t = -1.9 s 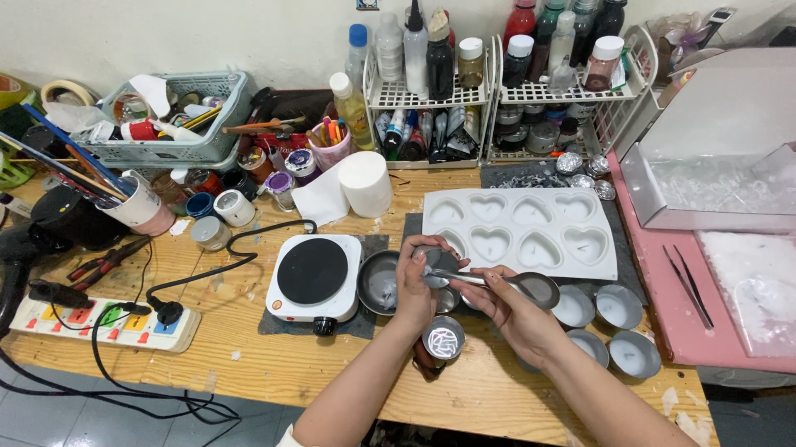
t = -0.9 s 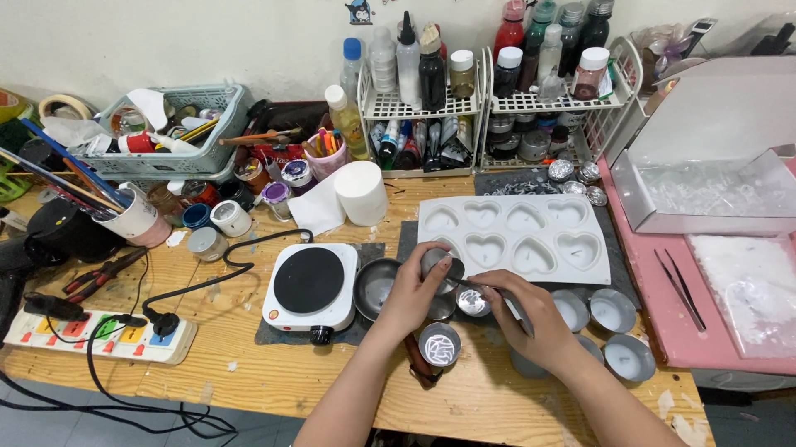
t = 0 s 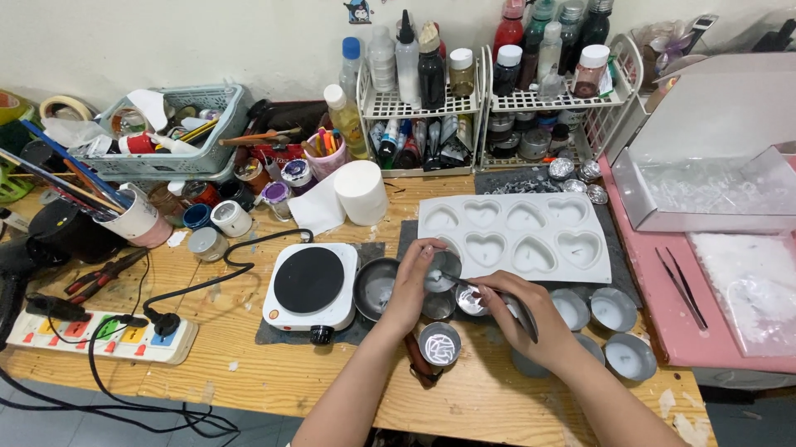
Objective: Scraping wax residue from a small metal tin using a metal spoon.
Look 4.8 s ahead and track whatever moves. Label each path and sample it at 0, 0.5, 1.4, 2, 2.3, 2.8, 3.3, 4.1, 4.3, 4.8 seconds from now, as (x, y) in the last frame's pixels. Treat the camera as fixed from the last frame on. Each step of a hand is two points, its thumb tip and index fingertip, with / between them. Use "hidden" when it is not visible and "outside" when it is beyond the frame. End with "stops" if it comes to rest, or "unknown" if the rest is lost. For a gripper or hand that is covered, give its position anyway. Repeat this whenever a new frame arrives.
metal spoon: (495, 296) (491, 300) (496, 287) (499, 303) (500, 303) (504, 312) (503, 299) (498, 288) stops

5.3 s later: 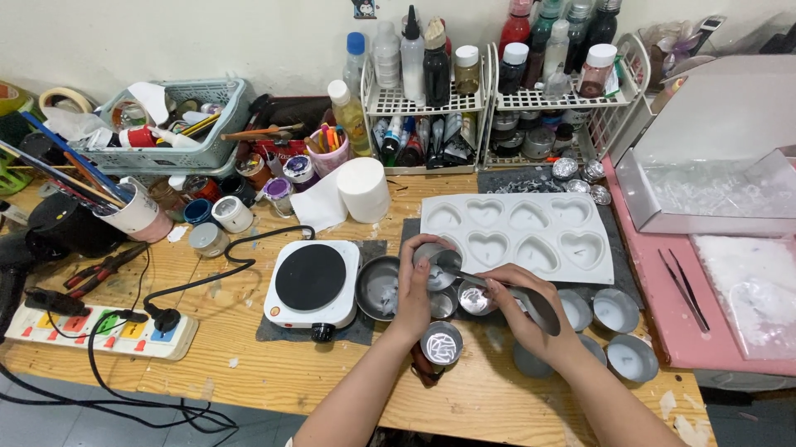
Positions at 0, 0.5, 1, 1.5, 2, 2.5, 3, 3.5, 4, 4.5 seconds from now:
metal spoon: (501, 289) (501, 292) (509, 291) (516, 287) (514, 286) (506, 293) (511, 294) (522, 280) (548, 268) (553, 264)
small round metal tin: (437, 266) (438, 270) (447, 267) (448, 273) (448, 274) (444, 271) (445, 274) (436, 255) (451, 278) (445, 309)
left hand: (425, 257)/(435, 241) (425, 256)/(440, 248) (425, 259)/(443, 239) (429, 275)/(440, 246) (431, 274)/(442, 249) (424, 267)/(437, 248) (422, 270)/(442, 249) (414, 245)/(429, 232) (436, 255)/(453, 252) (474, 291)/(479, 283)
right hand: (491, 285)/(483, 280) (492, 287)/(486, 308) (489, 287)/(480, 275) (500, 284)/(490, 280) (499, 278)/(493, 285) (490, 289)/(488, 292) (496, 289)/(492, 292) (513, 273)/(506, 275) (536, 262)/(529, 264) (541, 257)/(536, 258)

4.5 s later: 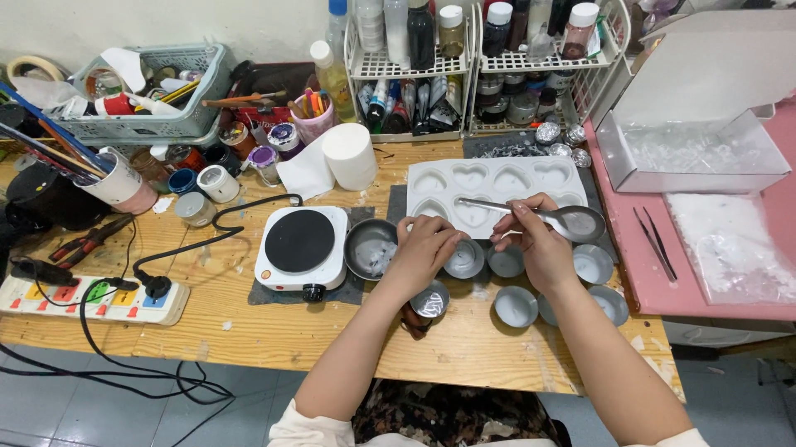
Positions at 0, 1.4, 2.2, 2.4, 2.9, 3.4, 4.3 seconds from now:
metal spoon: (532, 212) (467, 265) (469, 260) (469, 255) (470, 255) (481, 252) (489, 247)
small round metal tin: (506, 260) (425, 230) (426, 231) (425, 231) (424, 230) (428, 229) (425, 242)
left hand: (457, 241)/(462, 235) (398, 203)/(429, 210) (400, 204)/(428, 210) (400, 205)/(427, 208) (399, 206)/(427, 209) (416, 213)/(429, 207) (413, 221)/(429, 222)
right hand: (521, 206)/(516, 208) (463, 268)/(448, 248) (460, 258)/(452, 247) (465, 254)/(456, 240) (463, 254)/(454, 244) (472, 246)/(464, 235) (473, 245)/(463, 245)

